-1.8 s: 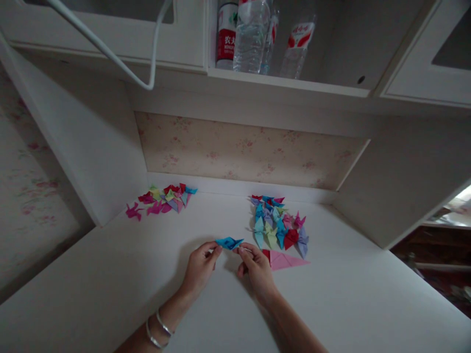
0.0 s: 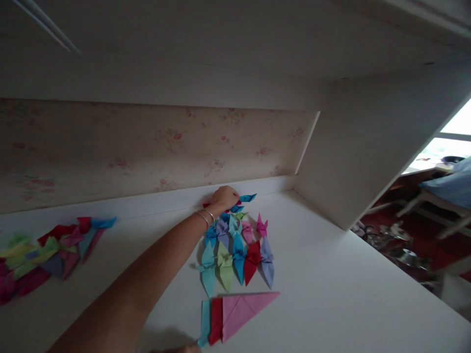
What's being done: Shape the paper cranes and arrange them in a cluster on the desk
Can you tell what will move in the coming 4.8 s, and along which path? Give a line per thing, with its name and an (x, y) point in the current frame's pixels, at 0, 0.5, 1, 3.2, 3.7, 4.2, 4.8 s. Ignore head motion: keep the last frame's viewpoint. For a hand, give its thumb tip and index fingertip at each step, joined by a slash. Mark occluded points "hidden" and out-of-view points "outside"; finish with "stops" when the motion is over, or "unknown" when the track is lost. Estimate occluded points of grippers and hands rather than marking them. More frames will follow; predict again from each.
magenta paper crane: (29, 282) (29, 282) (29, 282) (23, 289) (26, 285) (29, 290) (149, 316)
left hand: (237, 198)/(238, 200) (245, 199)/(242, 197) (209, 230)/(210, 237) unknown

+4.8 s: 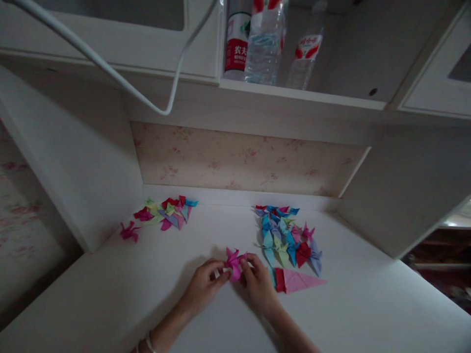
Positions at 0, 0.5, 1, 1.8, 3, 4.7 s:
left hand: (230, 270)/(232, 272) (227, 276)/(233, 278) (225, 276)/(228, 286) (229, 274)/(233, 277) (233, 276)/(233, 279) (228, 268)/(231, 274)
right hand: (241, 260)/(239, 263) (233, 275)/(228, 271) (238, 268)/(234, 270) unknown

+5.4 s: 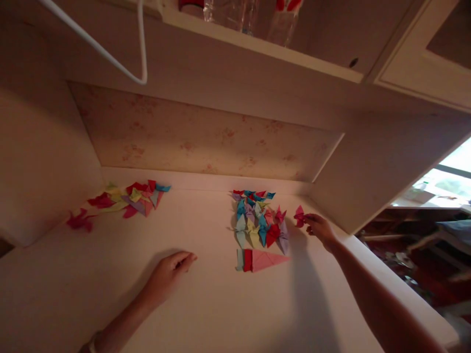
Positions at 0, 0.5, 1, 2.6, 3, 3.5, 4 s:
magenta paper crane: (300, 216) (290, 216) (291, 221) stops
pink folded paper triangle: (155, 199) (155, 199) (155, 199) (155, 199) (153, 199) (148, 201) (168, 211)
left hand: (194, 256)/(195, 266) (195, 255)/(194, 266) (194, 255)/(193, 267) (162, 228)/(164, 233) (150, 213)/(146, 213) (138, 212)/(137, 213) (150, 239)/(154, 240)
right hand: (303, 219)/(302, 218) (295, 219)/(292, 218) (302, 220)/(299, 214) unknown

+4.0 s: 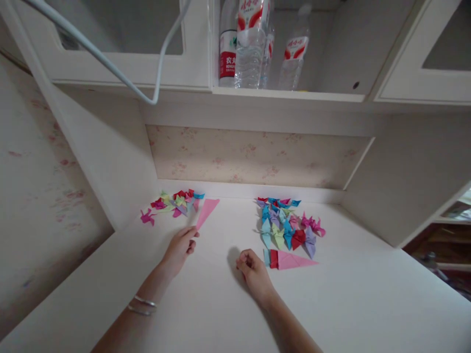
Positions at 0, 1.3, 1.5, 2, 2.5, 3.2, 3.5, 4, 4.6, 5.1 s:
pink folded paper triangle: (206, 211) (253, 244) (257, 243) (258, 240) (275, 242) (296, 256) (300, 246) (293, 260) stops
left hand: (198, 228)/(199, 231) (237, 258)/(237, 255) (236, 259)/(240, 265) (241, 266)/(244, 273) stops
right hand: (236, 257)/(240, 260) (247, 253)/(247, 251) (249, 252)/(244, 243) (259, 244)/(256, 247) (282, 245)/(282, 254) (311, 262)/(303, 253) (313, 256)/(309, 263) (303, 257)/(303, 263) (305, 256)/(303, 263) (307, 258)/(301, 261)

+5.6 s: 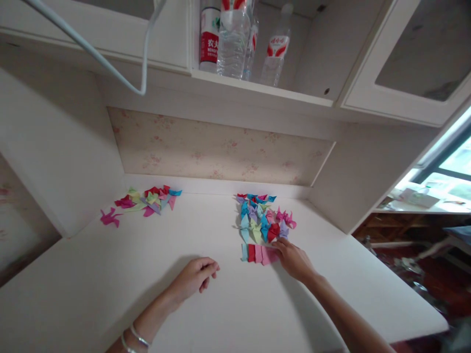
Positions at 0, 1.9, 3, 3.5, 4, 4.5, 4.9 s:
magenta paper crane: (110, 218) hidden (271, 228) (303, 229) (296, 237) stops
right hand: (278, 249)/(272, 246) (219, 278)/(214, 282) (222, 279)/(216, 282) (219, 286)/(211, 283) unknown

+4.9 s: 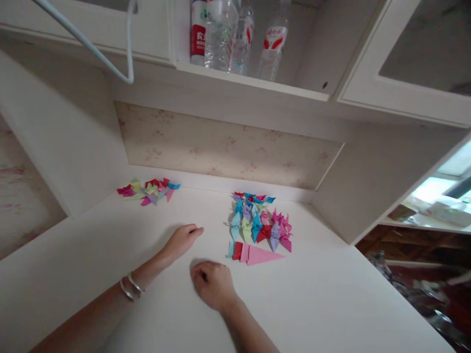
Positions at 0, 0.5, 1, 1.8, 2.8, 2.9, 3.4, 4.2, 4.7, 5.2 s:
blue paper crane: (174, 185) (174, 185) (174, 185) (175, 189) (190, 239) (190, 236) (188, 231) (190, 233) (190, 232) (192, 239)
left hand: (205, 230)/(196, 240) (181, 241)/(169, 250) (181, 240)/(168, 249) (181, 233)/(169, 244) (182, 242)/(183, 249) (182, 241)/(181, 248) (181, 235)/(180, 244) (181, 237)/(181, 246) (182, 237)/(180, 247) (185, 243)/(186, 251)
right hand: (199, 274)/(192, 277) (191, 236)/(189, 239) (175, 192)/(175, 192) (180, 190)/(180, 189) (200, 234)/(203, 232) (200, 233)/(204, 231) (197, 235)/(195, 236) (198, 233)/(196, 239) (200, 233)/(199, 236) (202, 232)/(199, 238)

